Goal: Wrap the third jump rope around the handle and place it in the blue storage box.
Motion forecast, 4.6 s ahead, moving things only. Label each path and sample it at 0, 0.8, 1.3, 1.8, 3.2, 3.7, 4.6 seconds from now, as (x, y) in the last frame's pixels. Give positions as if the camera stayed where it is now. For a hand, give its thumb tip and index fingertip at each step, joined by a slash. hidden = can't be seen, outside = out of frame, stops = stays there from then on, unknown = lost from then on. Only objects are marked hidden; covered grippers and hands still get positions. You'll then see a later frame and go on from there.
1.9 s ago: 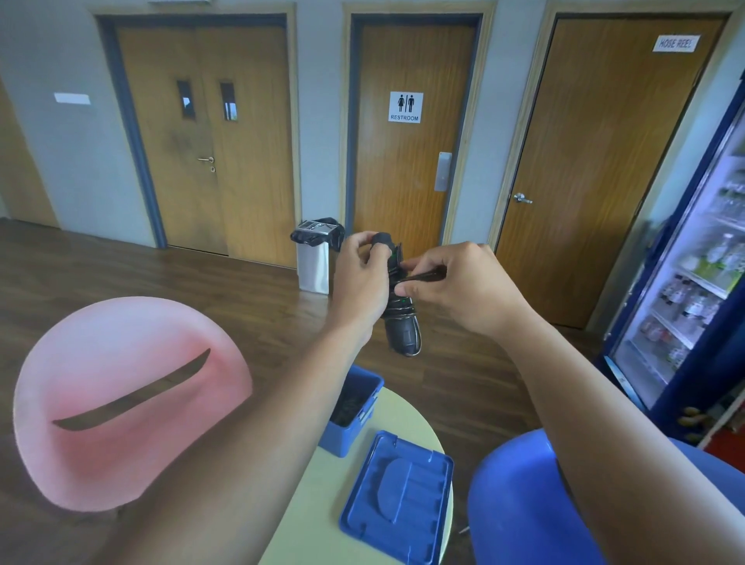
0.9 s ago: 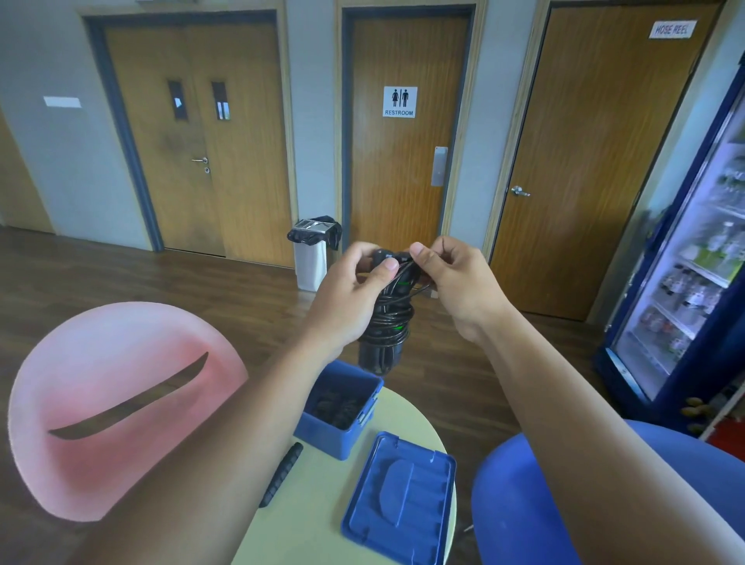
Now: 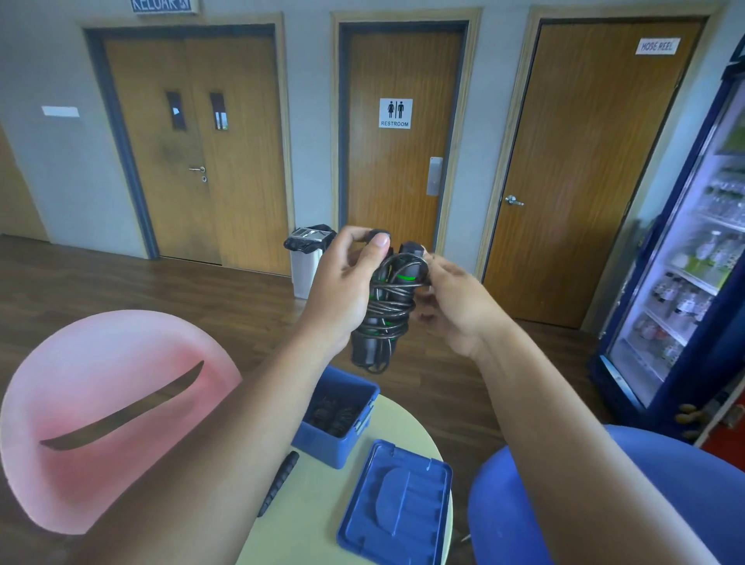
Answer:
black jump rope with green marking: (388, 305) (367, 319) (357, 334) (338, 338) (339, 353) (363, 337) (341, 363)
left hand: (383, 236)/(386, 245) (351, 272)/(353, 259) (340, 285)/(340, 271) (322, 290)/(328, 287) (315, 304)/(309, 339) (335, 305)/(332, 324) (341, 383)/(339, 357)
right hand: (417, 247)/(400, 271) (380, 270)/(363, 285) (373, 283)/(354, 302) (354, 287)/(338, 304) (390, 336)/(379, 363) (404, 318)/(395, 338) (359, 336)/(354, 356)

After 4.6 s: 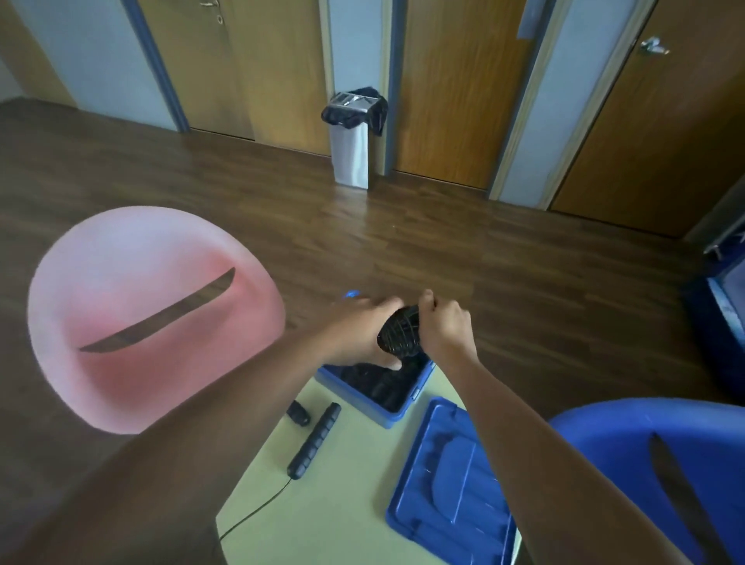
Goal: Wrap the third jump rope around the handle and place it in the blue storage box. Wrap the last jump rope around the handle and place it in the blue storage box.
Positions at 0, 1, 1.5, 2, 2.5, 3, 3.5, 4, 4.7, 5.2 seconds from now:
black jump rope with green marking: (402, 332) (357, 333) (353, 340) (352, 341) (344, 346) stops
black jump rope with ribbed handles: (312, 440) (312, 440) (312, 440) (312, 440) (312, 440) (304, 429) (307, 429) (303, 416) (249, 429) (249, 432)
left hand: (403, 368)/(399, 320) (359, 347)/(352, 316) (339, 354)/(344, 333) (344, 354)/(343, 333) (332, 333)/(327, 330) (273, 411)/(286, 387) (279, 414)/(282, 403) (316, 401)/(314, 376) (248, 435)/(241, 436) (251, 442)/(240, 435)
right hand: (432, 290)/(420, 317) (398, 358)/(423, 345) (406, 364)/(421, 348) (405, 365)/(418, 347) (353, 353)/(353, 350) (311, 424)/(332, 418) (303, 443)/(316, 441) (331, 435)/(323, 429) (339, 462)/(333, 463) (322, 463)/(317, 465)

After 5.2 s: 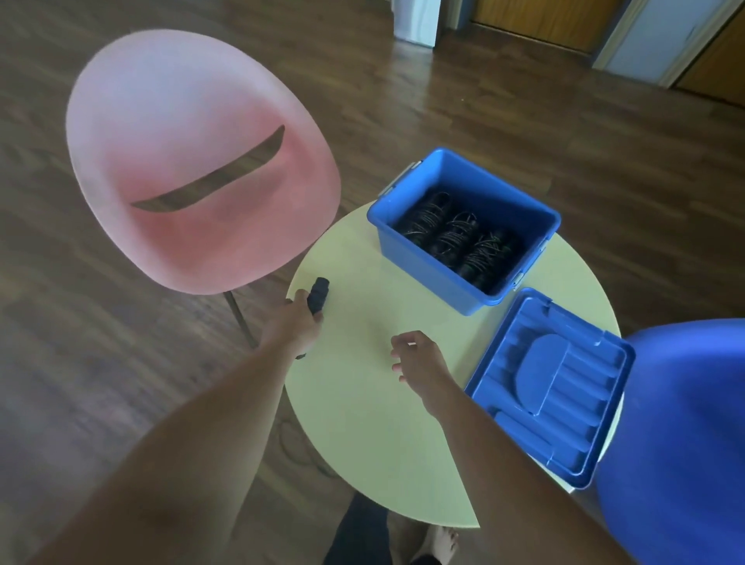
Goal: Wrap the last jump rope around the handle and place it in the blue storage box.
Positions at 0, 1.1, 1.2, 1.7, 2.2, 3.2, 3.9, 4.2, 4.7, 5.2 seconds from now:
black jump rope with ribbed handles: (314, 301) (242, 360) (220, 372) (171, 395) (235, 384) (273, 370) (155, 364) (38, 317) outside (159, 60)
left hand: (316, 310)/(304, 303) (245, 341)/(250, 348) (222, 353)/(227, 361) (174, 382)/(169, 389) (232, 385)/(231, 387) (250, 376)/(246, 375) (138, 361)/(137, 364) (30, 307)/(30, 310) outside (96, 64)/outside
right hand: (397, 340)/(390, 341) (293, 365)/(290, 374) (261, 376)/(259, 385) (230, 390)/(225, 394) (280, 363)/(282, 364) (304, 353)/(311, 349) (193, 347)/(195, 352) (85, 326)/(90, 312) outside/(4, 195) (212, 201)/(230, 137)

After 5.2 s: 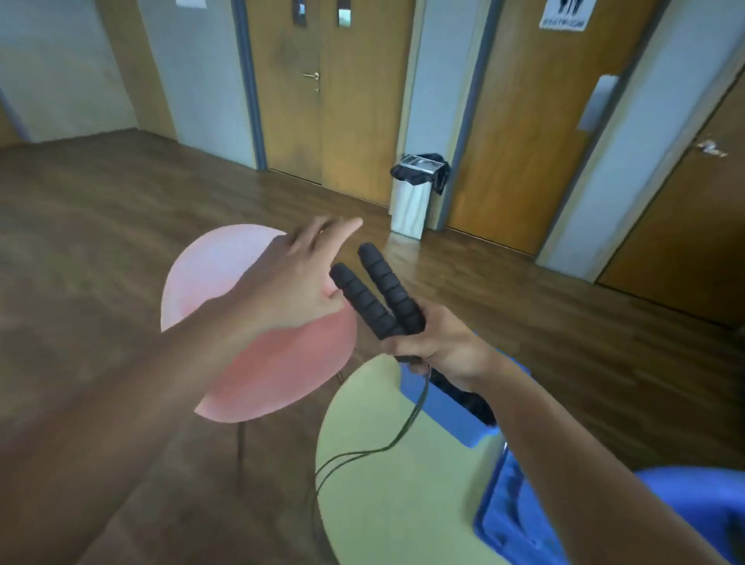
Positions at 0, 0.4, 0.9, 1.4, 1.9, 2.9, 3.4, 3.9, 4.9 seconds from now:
black jump rope with ribbed handles: (384, 303) (439, 313) (465, 249) (475, 199) (487, 175) (585, 213) (556, 271) (611, 242) (661, 221)
left hand: (340, 294)/(356, 223) (408, 308)/(430, 283) (435, 261)/(433, 241) (494, 227)/(499, 221) (519, 173)/(499, 194) (580, 210)/(581, 212) (547, 285)/(536, 277) (595, 228)/(615, 259) (641, 186)/(651, 218)
right hand: (380, 349)/(381, 322) (424, 344)/(424, 301) (512, 304)/(507, 317) (528, 288)/(504, 309) (513, 328)/(513, 342) (602, 274)/(583, 287) (633, 265)/(627, 288) (635, 278)/(612, 293) (679, 262)/(641, 277)

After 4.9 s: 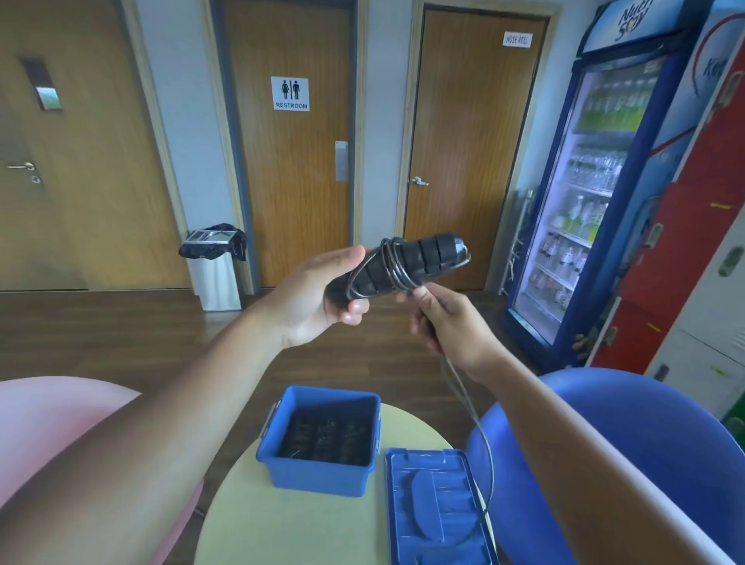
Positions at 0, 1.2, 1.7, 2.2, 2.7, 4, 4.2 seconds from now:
black jump rope with ribbed handles: (395, 269) (360, 234) (355, 284) (379, 249) (346, 255) (350, 302) (346, 308)
left hand: (370, 255)/(388, 270) (326, 214)/(342, 236) (356, 288)/(347, 282) (341, 228)/(352, 251) (350, 251)/(338, 253) (332, 264)/(341, 247) (341, 255)/(334, 255)
right hand: (417, 289)/(402, 308) (382, 286)/(366, 304) (388, 285)/(391, 301) (403, 265)/(391, 277) (376, 310)/(372, 317) (365, 307)/(370, 272) (369, 315)/(360, 283)

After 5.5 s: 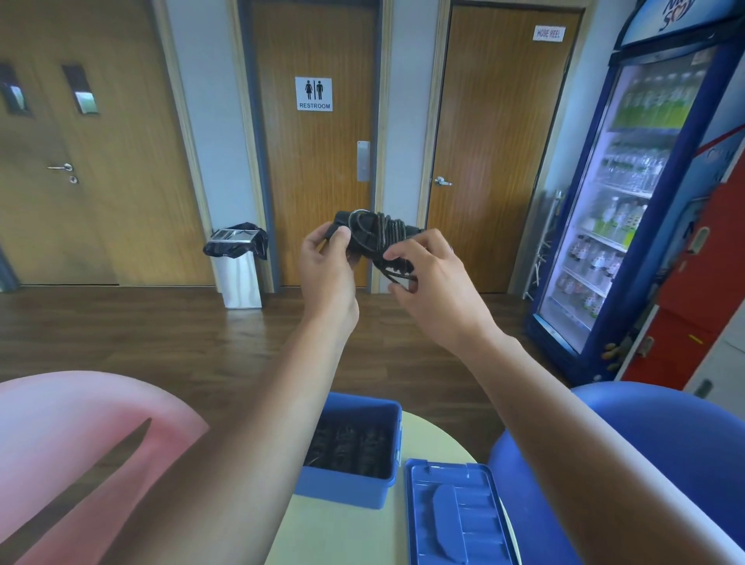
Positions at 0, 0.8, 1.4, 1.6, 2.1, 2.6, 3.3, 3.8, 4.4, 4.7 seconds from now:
black jump rope with ribbed handles: (377, 238) (389, 302) (393, 313) (390, 320) (377, 320) (367, 326) (364, 336) (356, 319) (349, 318) (349, 325)
left hand: (347, 234)/(341, 227) (387, 254)/(400, 237) (393, 265)/(398, 246) (392, 266)/(398, 249) (388, 278)/(387, 258) (371, 280)/(370, 260) (372, 285)/(370, 267) (355, 262)/(348, 246) (346, 243)/(353, 272) (339, 259)/(358, 271)
right hand: (391, 283)/(388, 249) (404, 254)/(409, 272) (418, 240)/(426, 265) (420, 235)/(424, 265) (413, 241)/(413, 270) (404, 256)/(416, 280) (391, 265)/(385, 293) (387, 287)/(374, 315) (370, 282)/(348, 297) (353, 275)/(348, 293)

